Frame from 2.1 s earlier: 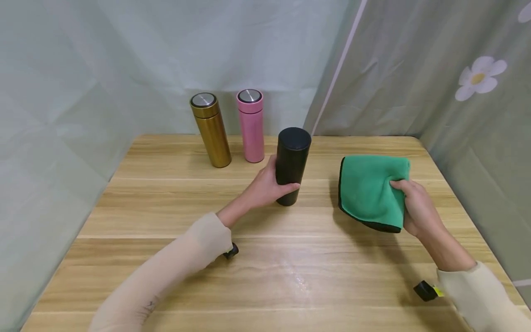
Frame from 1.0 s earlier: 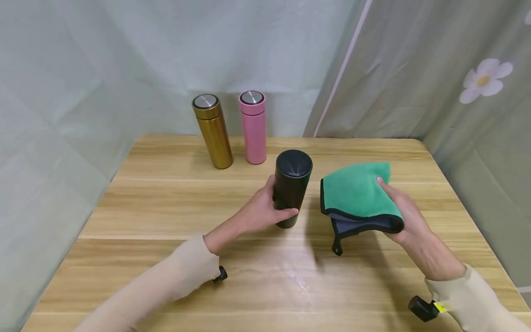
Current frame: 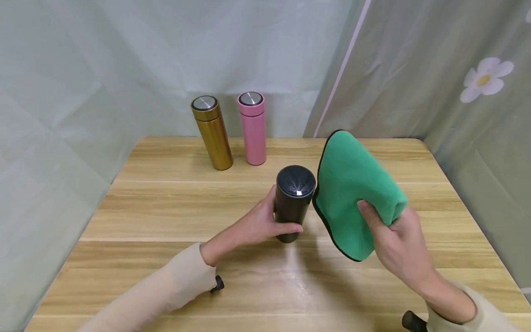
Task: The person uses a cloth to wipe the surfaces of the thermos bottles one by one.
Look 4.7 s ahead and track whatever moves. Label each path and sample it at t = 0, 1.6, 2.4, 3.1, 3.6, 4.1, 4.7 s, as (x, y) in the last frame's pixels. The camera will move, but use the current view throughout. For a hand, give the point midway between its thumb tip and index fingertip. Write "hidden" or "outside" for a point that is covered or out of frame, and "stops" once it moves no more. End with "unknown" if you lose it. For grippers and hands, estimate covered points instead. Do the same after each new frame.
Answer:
green cloth with black trim: (353, 195) (287, 190) (314, 179) (318, 201) (293, 211) (286, 195) (313, 177)
right hand: (349, 197) (279, 191) (303, 167) (320, 208) (290, 225) (287, 195) (303, 164)

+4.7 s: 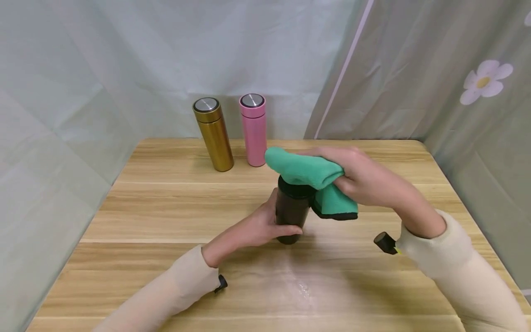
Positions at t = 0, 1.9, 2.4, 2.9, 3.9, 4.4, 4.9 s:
black thermos bottle: (293, 207) hidden (289, 237) (292, 209) stops
green cloth with black trim: (314, 178) (290, 202) (292, 192) (311, 182) (345, 182) (324, 200) (314, 221)
right hand: (305, 165) (293, 209) (287, 189) (304, 168) (340, 177) (317, 192) (300, 215)

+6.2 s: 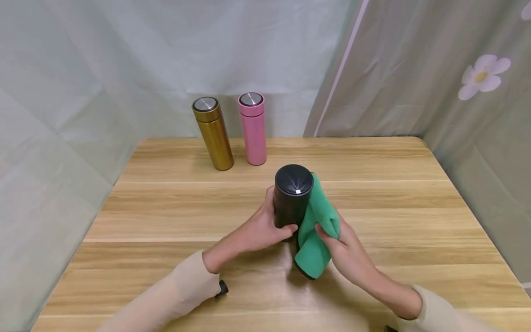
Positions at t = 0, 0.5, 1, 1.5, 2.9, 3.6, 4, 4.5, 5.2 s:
green cloth with black trim: (317, 226) (323, 219) (314, 210) (309, 212) (311, 235) (328, 225) (322, 221) (310, 208) (303, 215)
left hand: (282, 205) (279, 204) (282, 207) (278, 208) (280, 207) (276, 197) (278, 198) stops
right hand: (307, 209) (314, 208) (309, 203) (303, 212) (299, 217) (317, 210) (312, 208) (302, 206) (298, 222)

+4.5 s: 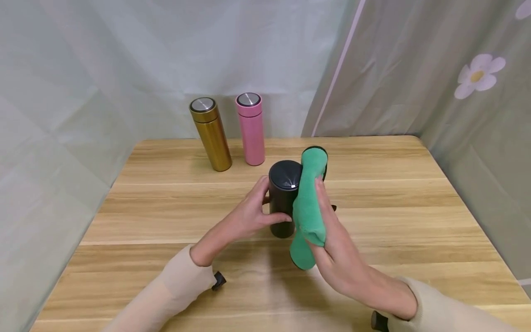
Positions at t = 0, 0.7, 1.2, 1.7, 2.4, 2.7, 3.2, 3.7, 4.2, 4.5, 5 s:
black thermos bottle: (283, 199) (284, 198) (286, 198) (285, 197) (267, 173) (259, 162) (263, 165) (263, 166) (261, 162) (258, 160) (257, 167)
green cloth with black trim: (309, 207) (302, 215) (299, 232) (301, 234) (311, 228) (313, 222) (312, 213) (305, 207) (294, 219) (300, 223) (316, 216)
left hand: (279, 197) (278, 197) (281, 195) (279, 195) (266, 173) (261, 166) (267, 171) (269, 175) (267, 170) (264, 169) (262, 173)
right hand: (300, 206) (296, 222) (296, 231) (295, 226) (298, 217) (313, 206) (312, 195) (302, 192) (296, 205) (303, 209) (316, 203)

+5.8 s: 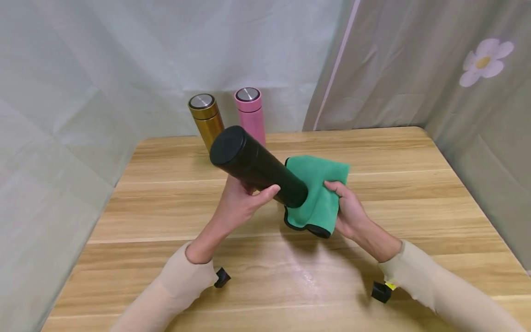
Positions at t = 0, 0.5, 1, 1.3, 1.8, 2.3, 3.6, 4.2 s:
green cloth with black trim: (316, 195) (309, 194) (298, 207) (297, 215) (308, 222) (325, 213) (313, 199) (307, 215)
left hand: (265, 176) (265, 175) (261, 169) (260, 166) (258, 165) (260, 166) (267, 175) (267, 171)
right hand: (313, 181) (304, 181) (296, 192) (298, 201) (309, 207) (325, 199) (308, 184) (306, 203)

